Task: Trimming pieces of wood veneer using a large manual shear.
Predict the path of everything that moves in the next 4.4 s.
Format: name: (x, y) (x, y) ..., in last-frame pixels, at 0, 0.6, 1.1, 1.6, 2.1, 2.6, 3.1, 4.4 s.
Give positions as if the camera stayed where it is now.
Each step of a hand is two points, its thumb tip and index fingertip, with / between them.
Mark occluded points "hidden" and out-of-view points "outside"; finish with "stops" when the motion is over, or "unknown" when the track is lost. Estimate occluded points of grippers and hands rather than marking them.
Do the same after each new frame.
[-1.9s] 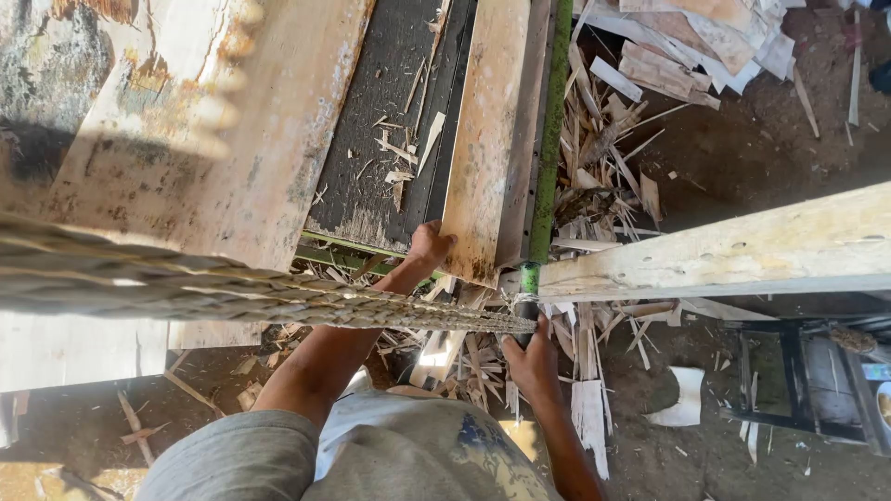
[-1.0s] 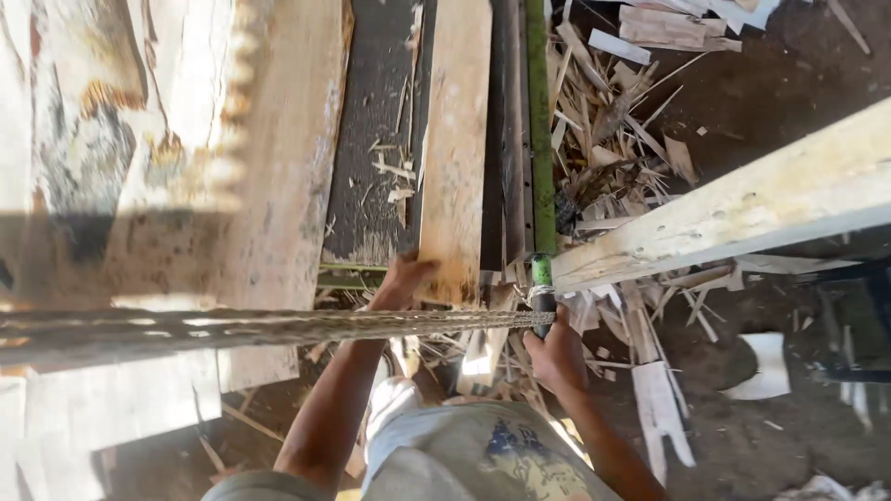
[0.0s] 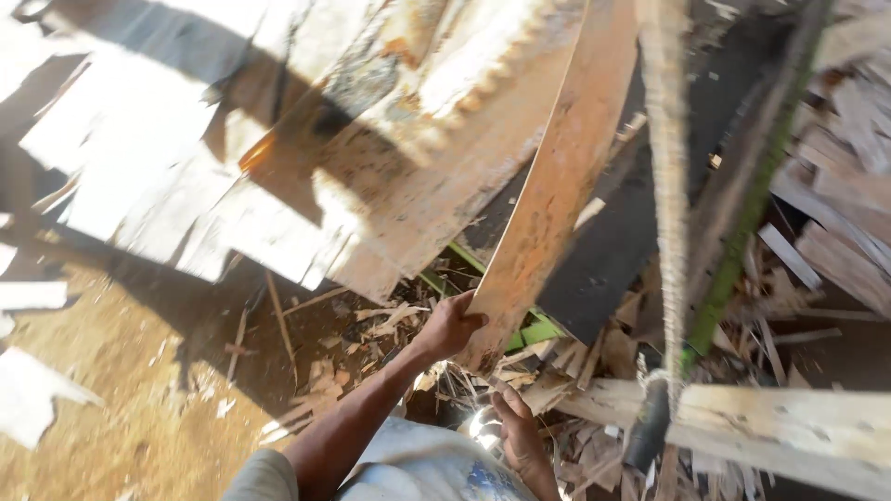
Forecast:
green shear blade arm with black handle: (745, 209) (745, 209) (745, 209) (745, 209) (745, 209) (745, 209) (745, 209) (740, 290)
narrow veneer strip: (561, 174) (188, 136) hidden hidden hidden hidden hidden hidden
wide tapered veneer sheet: (452, 153) (452, 153) (452, 153) (452, 153) (452, 153) (428, 164) (467, 170) (608, 257)
left hand: (486, 317)/(489, 296) (249, 265)/(249, 248) (156, 204)/(155, 203) (297, 264)/(288, 238) (322, 253)/(304, 245) (299, 214)/(315, 226) (359, 261)/(369, 262) (532, 347)/(534, 350)
right hand: (500, 392)/(491, 379) (331, 302)/(334, 279) (194, 284)/(190, 266) (356, 327)/(357, 322) (364, 298)/(377, 283) (398, 286)/(401, 289) (437, 281)/(454, 276) (667, 455)/(670, 428)

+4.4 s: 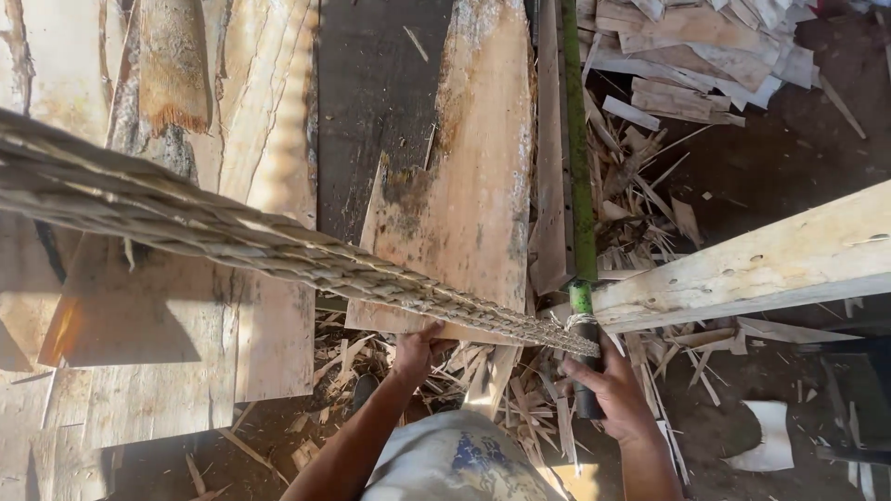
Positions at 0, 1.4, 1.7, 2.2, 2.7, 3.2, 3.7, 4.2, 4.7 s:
green shear blade arm with black handle: (574, 167) (553, 149) (566, 138) (563, 121) (562, 127) (565, 132) (574, 137) (567, 140) (553, 144)
wide tapered veneer sheet: (466, 195) (467, 131) (453, 147) (444, 146) (448, 97) (462, 167) (457, 167) (490, 171) (482, 156)
left hand: (439, 321)/(444, 321) (432, 259)/(435, 260) (411, 321)/(404, 323) (434, 306)/(447, 269) (350, 195)/(355, 189) (383, 305)/(399, 307) (401, 289)/(404, 275) (452, 311)/(455, 315) (467, 280)/(459, 263)
right hand: (576, 359)/(574, 328) (543, 342)/(556, 324) (553, 338)/(568, 324) (548, 331)/(565, 323) (546, 332)/(566, 322) (553, 330)/(568, 320) (571, 328)/(581, 306) (567, 335)/(573, 317) (562, 336)/(566, 320)

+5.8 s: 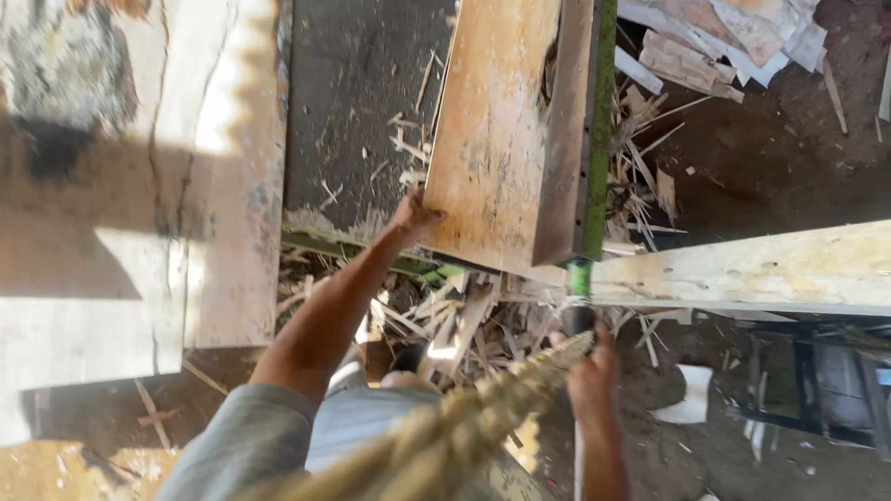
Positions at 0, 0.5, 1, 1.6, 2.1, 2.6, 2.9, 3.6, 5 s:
green shear blade arm with black handle: (589, 146) (578, 139) (575, 148) (581, 132) (566, 127) (581, 133) (576, 137) (574, 172) (593, 158)
wide tapered veneer sheet: (490, 132) (477, 131) (477, 119) (395, 144) (311, 147) (167, 150) (160, 162) (210, 156) (224, 108)
left hand: (444, 215)/(442, 195) (441, 222)/(434, 191) (439, 212)/(433, 189) (272, 295)/(260, 244) (292, 250)/(318, 256) (94, 293)/(119, 283) (87, 240)/(95, 227) (202, 192)/(216, 190) (218, 150)/(197, 121)
right hand: (557, 334)/(570, 314) (567, 341)/(577, 319) (545, 343)/(554, 320) (536, 352)/(545, 342) (529, 355)/(541, 345) (534, 352)/(548, 342) (537, 358)/(550, 339) (538, 358)/(555, 338) (557, 362)/(567, 332)

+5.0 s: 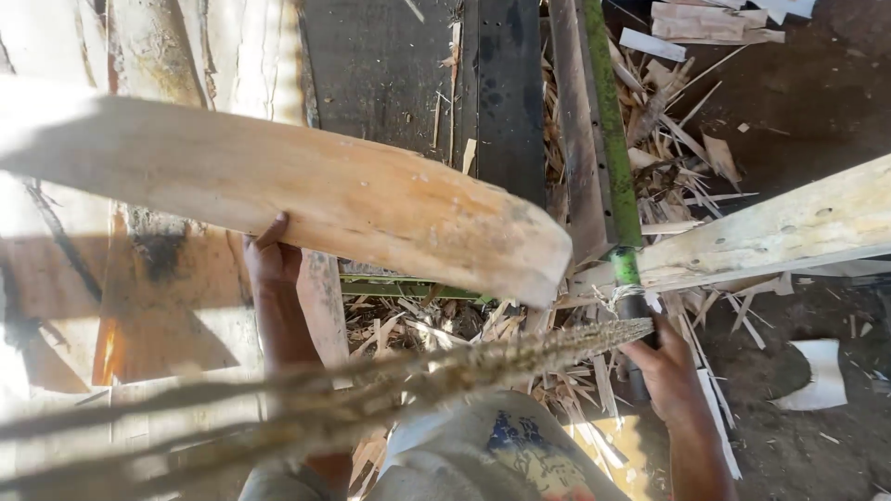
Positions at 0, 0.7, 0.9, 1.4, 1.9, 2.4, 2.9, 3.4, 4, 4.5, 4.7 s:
green shear blade arm with black handle: (607, 139) (596, 133) (588, 131) (595, 130) (596, 140) (599, 142) (594, 168) (575, 157) (616, 170) (619, 197) (613, 180)
wide tapered veneer sheet: (278, 181) (463, 166) (461, 173) (478, 165) (506, 145) (514, 148) (512, 169) (495, 163) (509, 199) (511, 223) (510, 224)
left hand: (280, 216)/(260, 197) (440, 325)/(442, 328) (459, 326)/(460, 321) (452, 323)/(455, 308) (489, 267)/(477, 222) (493, 247)/(477, 207) (496, 255)/(477, 215) (470, 281)/(453, 245) (453, 310)/(448, 292) (495, 218)/(490, 210) (498, 223)/(490, 207)
right hand: (620, 341)/(624, 311) (607, 339)/(608, 320) (598, 346)/(607, 314) (607, 347)/(614, 317) (609, 347)/(616, 316) (611, 347)/(616, 320) (598, 345)/(610, 333) (578, 345)/(586, 330) (635, 316)/(625, 302) (658, 336)/(629, 320) (558, 363)/(553, 341)

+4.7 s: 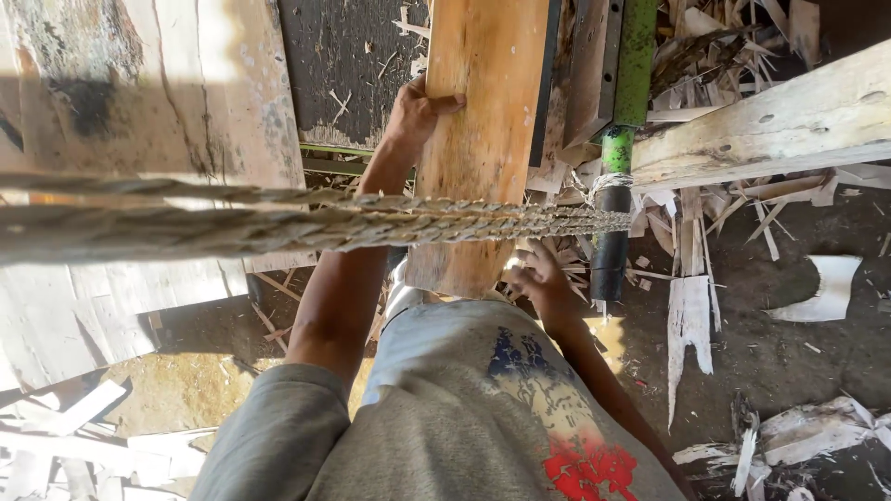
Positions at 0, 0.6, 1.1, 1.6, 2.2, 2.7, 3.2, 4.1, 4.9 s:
green shear blade arm with black handle: (626, 77) (626, 77) (626, 77) outside (560, 5) (539, 29) outside hidden hidden
wide tapered veneer sheet: (480, 104) (393, 56) (339, 10) (252, 39) (255, 57) (255, 44) (202, 61) outside hidden
left hand: (465, 102)/(458, 82) (339, 9)/(266, 19) (334, 37)/(330, 25) (268, 62)/(268, 63) (280, 71)/(276, 87) (287, 71)/(280, 90) (274, 108)/(271, 110) outside outside
right hand: (520, 265)/(522, 244) (503, 252)/(491, 254) (526, 231)/(527, 229) (589, 216)/(569, 181) (541, 245)/(572, 217) (514, 239)/(543, 217) (547, 207)/(571, 195) unknown

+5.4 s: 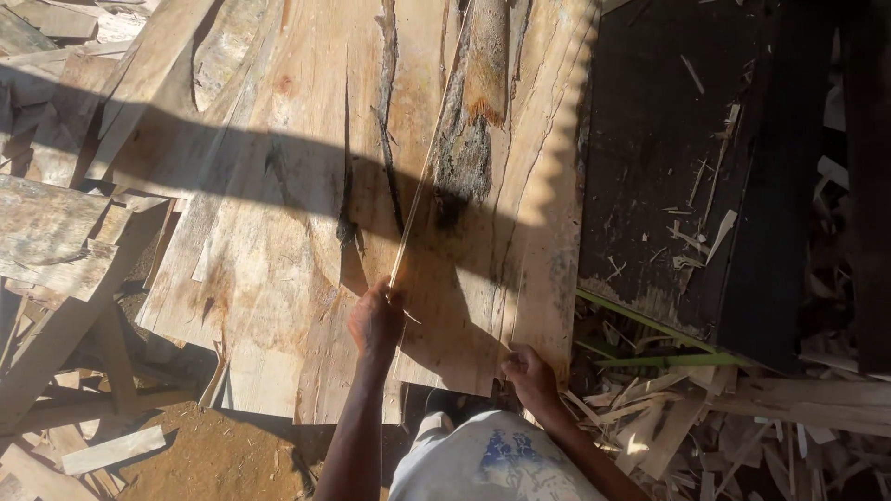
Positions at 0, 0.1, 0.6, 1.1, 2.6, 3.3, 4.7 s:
ragged veneer piece with dark bark: (466, 150) (466, 150) (466, 150) (469, 153) (655, 238) (647, 227) (525, 325)
left hand: (395, 289)/(391, 282) (394, 287)/(391, 283) (393, 282)/(395, 289) (413, 276)/(419, 295) (466, 300)/(451, 272) (643, 287)/(629, 297) outside/(489, 457)
right hand: (504, 365)/(508, 347) (508, 363)/(514, 346) (482, 360)/(500, 332) (445, 407)/(463, 331) (667, 406)/(680, 392) (667, 459)/(673, 416) (584, 269)/(589, 270)

